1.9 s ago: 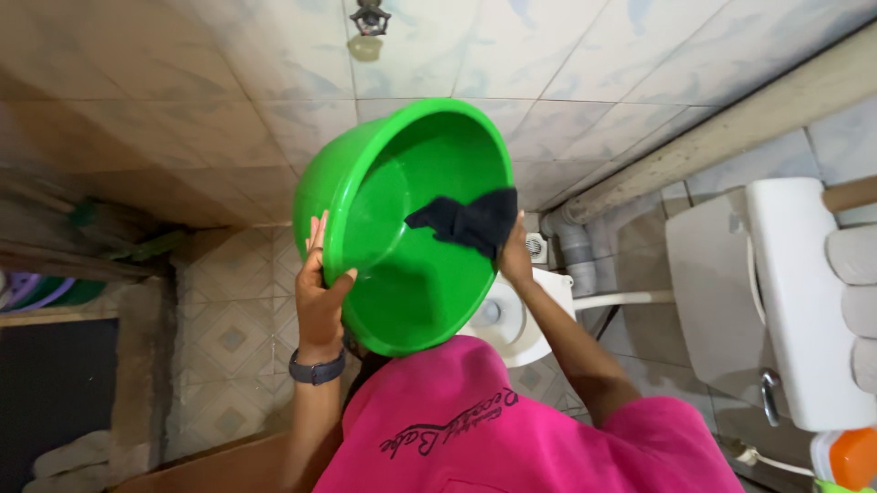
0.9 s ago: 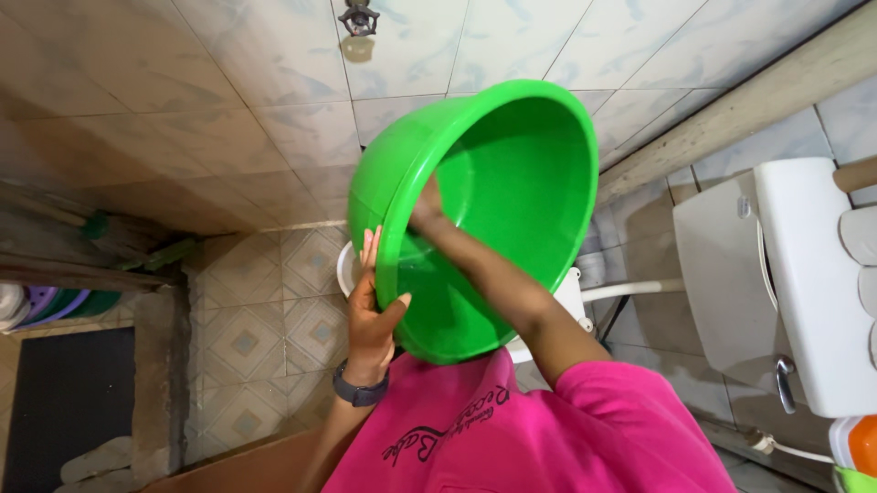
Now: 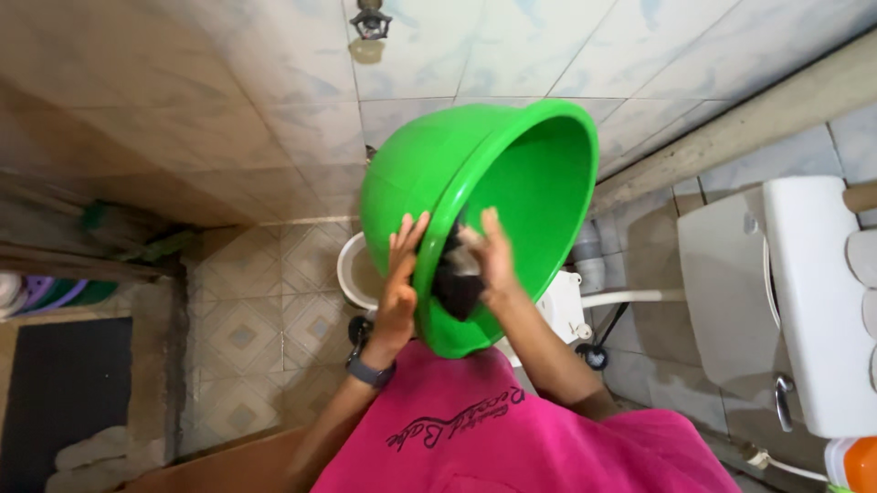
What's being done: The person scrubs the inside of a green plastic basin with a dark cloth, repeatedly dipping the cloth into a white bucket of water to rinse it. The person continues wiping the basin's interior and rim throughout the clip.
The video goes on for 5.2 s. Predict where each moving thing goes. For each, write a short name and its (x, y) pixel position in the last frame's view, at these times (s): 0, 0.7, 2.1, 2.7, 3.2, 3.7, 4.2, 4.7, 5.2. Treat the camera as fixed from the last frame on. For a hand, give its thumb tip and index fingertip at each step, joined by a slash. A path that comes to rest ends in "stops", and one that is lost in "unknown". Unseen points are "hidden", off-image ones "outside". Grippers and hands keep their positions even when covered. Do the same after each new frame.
green plastic basin: (480, 219) (466, 215) (360, 241) (378, 209) (395, 209) (372, 221) (387, 233) (382, 245) (379, 229)
dark cloth: (456, 278) (516, 296) (442, 219) (429, 236) (421, 259) (458, 256) (446, 249) (477, 241) (438, 277)
left hand: (413, 291)/(431, 226) (368, 258)/(371, 254) (332, 264)/(335, 250) (376, 270)/(373, 250) (387, 266)/(387, 240) (416, 281)/(407, 259) (431, 292)/(420, 266) (440, 343)/(437, 297) (353, 187)/(356, 174)
right hand: (492, 222)/(445, 232) (543, 219)/(534, 204) (444, 252)/(438, 245) (435, 223)/(436, 195) (423, 283)/(411, 259) (447, 179)/(444, 157) (437, 232)/(435, 213) (451, 214)/(463, 190) (402, 306)/(417, 274)

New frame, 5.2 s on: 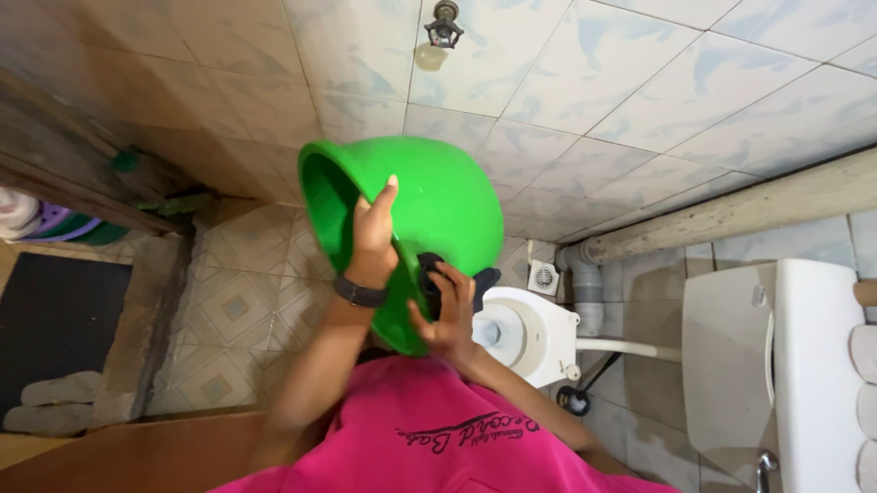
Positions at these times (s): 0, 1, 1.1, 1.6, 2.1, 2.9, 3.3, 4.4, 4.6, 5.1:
green plastic basin: (407, 226) (376, 231) (378, 234) (393, 232) (389, 236) (414, 248) (394, 253) (388, 240) (361, 239) (283, 250)
dark cloth: (452, 283) (453, 221) (407, 229) (401, 214) (492, 256) (484, 231) (495, 266) (393, 243) (415, 257) (482, 315)
left hand: (392, 181)/(397, 170) (369, 236)/(375, 217) (370, 240)/(372, 220) (373, 257)/(371, 242) (359, 261)/(358, 241) (448, 340)/(452, 300) (423, 362)/(444, 319) (366, 250)/(361, 234) (362, 258)/(352, 239) (278, 262)/(258, 249)
right hand: (411, 305)/(432, 277) (487, 195)/(485, 173) (447, 208)/(458, 172) (423, 233)/(424, 199) (495, 259)/(510, 256) (460, 150)/(463, 144) (475, 218)/(481, 202) (376, 262)/(366, 234) (414, 228)/(411, 211) (499, 294)/(496, 289)

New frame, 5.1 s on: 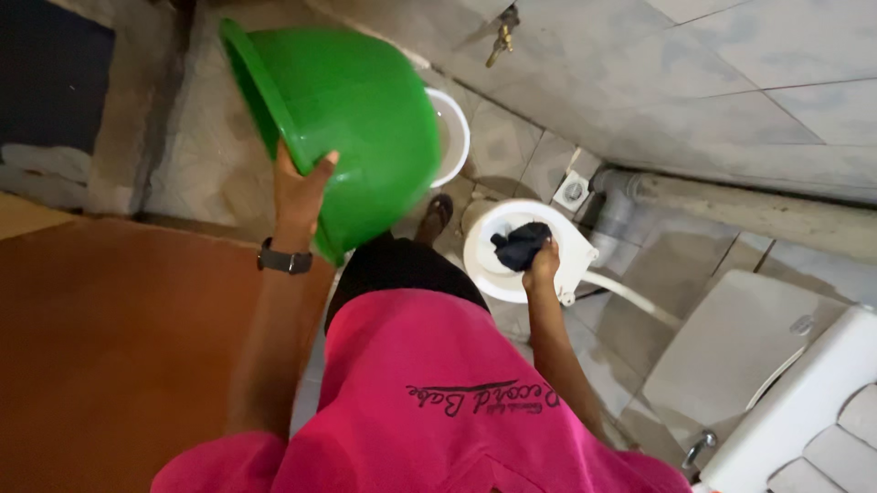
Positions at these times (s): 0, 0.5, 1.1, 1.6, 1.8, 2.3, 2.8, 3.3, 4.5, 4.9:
green plastic basin: (337, 130) (264, 160) (260, 179) (272, 192) (284, 203) (301, 195) stops
dark cloth: (521, 246) (483, 259) (481, 245) (486, 211) (479, 186) (413, 124) (436, 139) (438, 146) (419, 138) (447, 137)
left hand: (334, 154)/(307, 122) (296, 184)/(284, 173) (296, 192)/(298, 174) (297, 189)/(298, 182) (308, 197)/(306, 191) (370, 194)/(354, 184) (424, 162)/(411, 154) (436, 137)/(426, 143) (425, 129)/(439, 137) (459, 138)/(471, 154)
right hand: (549, 233)/(546, 224) (504, 244)/(498, 239) (501, 226)/(496, 223) (500, 192)/(495, 189) (491, 174)/(495, 176) (443, 160)/(443, 149) (430, 172)/(428, 151) (444, 148)/(450, 149) (428, 148)/(431, 134) (436, 116)/(438, 122)

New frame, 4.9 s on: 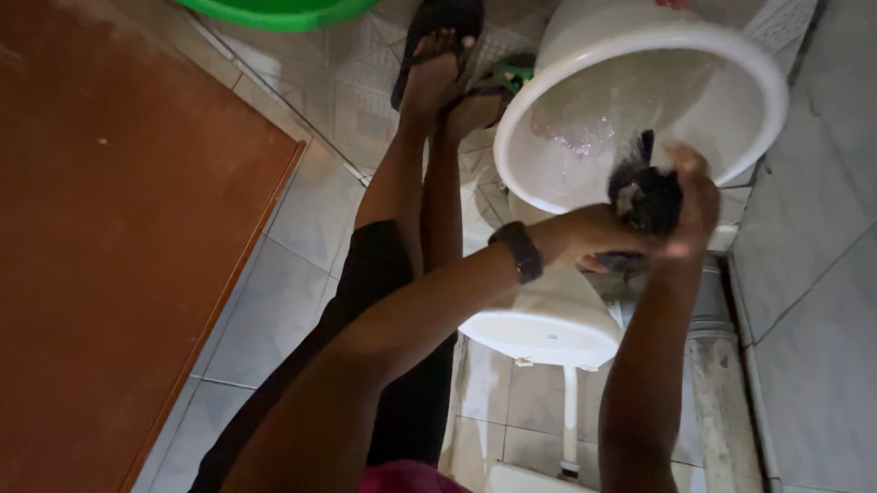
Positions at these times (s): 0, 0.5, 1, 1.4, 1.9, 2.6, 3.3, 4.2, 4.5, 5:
dark cloth: (645, 200) (630, 256) (617, 177) (623, 261) outside (630, 244) (606, 215) (582, 183) (648, 221) (652, 259)
left hand: (658, 250)/(635, 244) (622, 272)/(658, 265) (604, 209)/(587, 179) (629, 295)/(605, 284) outside (619, 232)/(613, 215) (591, 210)/(586, 189) (529, 204)/(533, 162) (594, 253)/(604, 214) (633, 295)/(623, 220)
right hand: (688, 168)/(672, 146) (683, 212)/(660, 201) (617, 145)/(637, 133) (591, 224)/(588, 188) outside (680, 210)/(690, 190) (650, 189)/(644, 185) (654, 211)/(675, 166) (656, 203)/(654, 183) (649, 254)/(654, 232)

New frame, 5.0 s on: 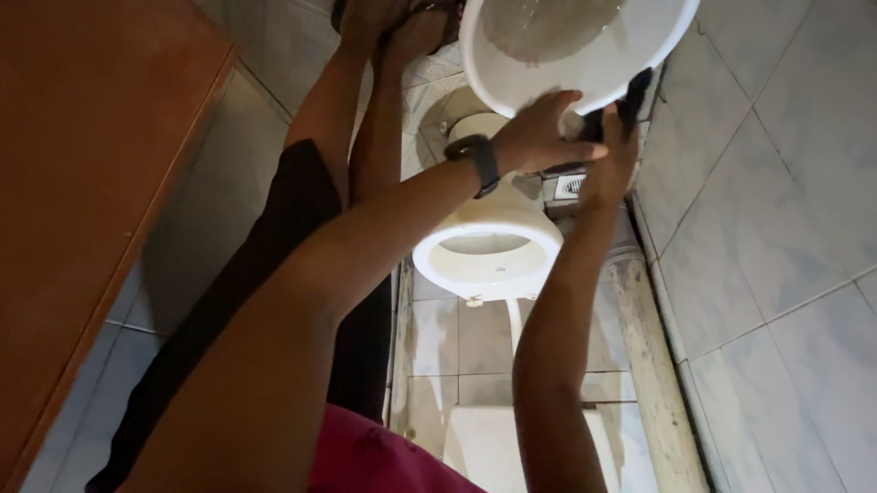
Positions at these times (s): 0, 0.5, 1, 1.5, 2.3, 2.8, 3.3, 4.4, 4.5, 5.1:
dark cloth: (610, 120) (542, 46) (517, 3) (561, 66) (590, 138) (545, 199) (537, 310) outside outside outside
left hand: (595, 157)/(583, 89) (549, 96)/(529, 39) (520, 15)/outside (635, 140)/(649, 123) unknown
right hand: (610, 110)/(608, 100) (557, 118)/(589, 87) (553, 43)/(569, 45) (667, 122)/(656, 119) (602, 178)/(617, 134) (555, 241)/(572, 203) (507, 353)/(536, 340) outside outside outside

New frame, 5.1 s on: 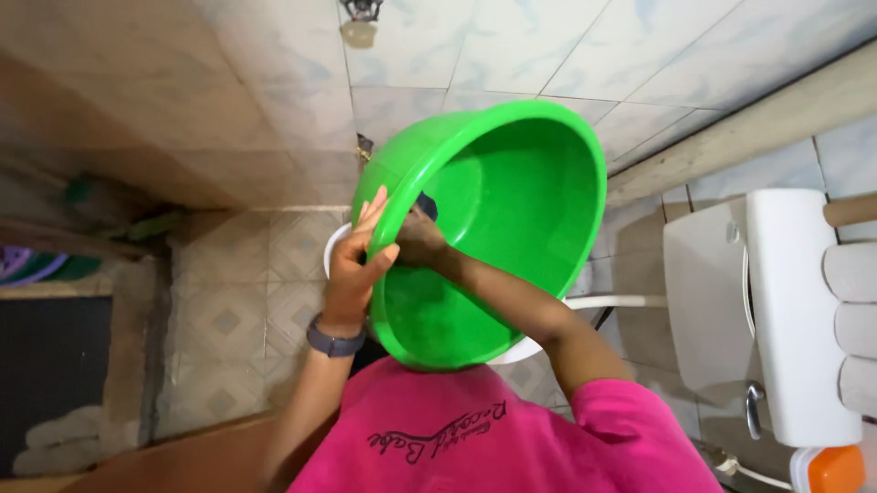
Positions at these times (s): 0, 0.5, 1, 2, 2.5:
green plastic basin: (480, 230) (467, 228) (469, 221) (452, 194) (412, 175)
dark cloth: (425, 208) (444, 201) (418, 269) (403, 274) (378, 289)
left hand: (397, 246)/(387, 256) (396, 268)/(384, 275) (391, 269)/(376, 277) (359, 258)/(368, 253) (275, 224)/(370, 208)
right hand: (379, 242)/(370, 221) (439, 191)/(451, 156) (373, 256)/(371, 243) (410, 266)/(406, 245) (388, 291)/(377, 264)

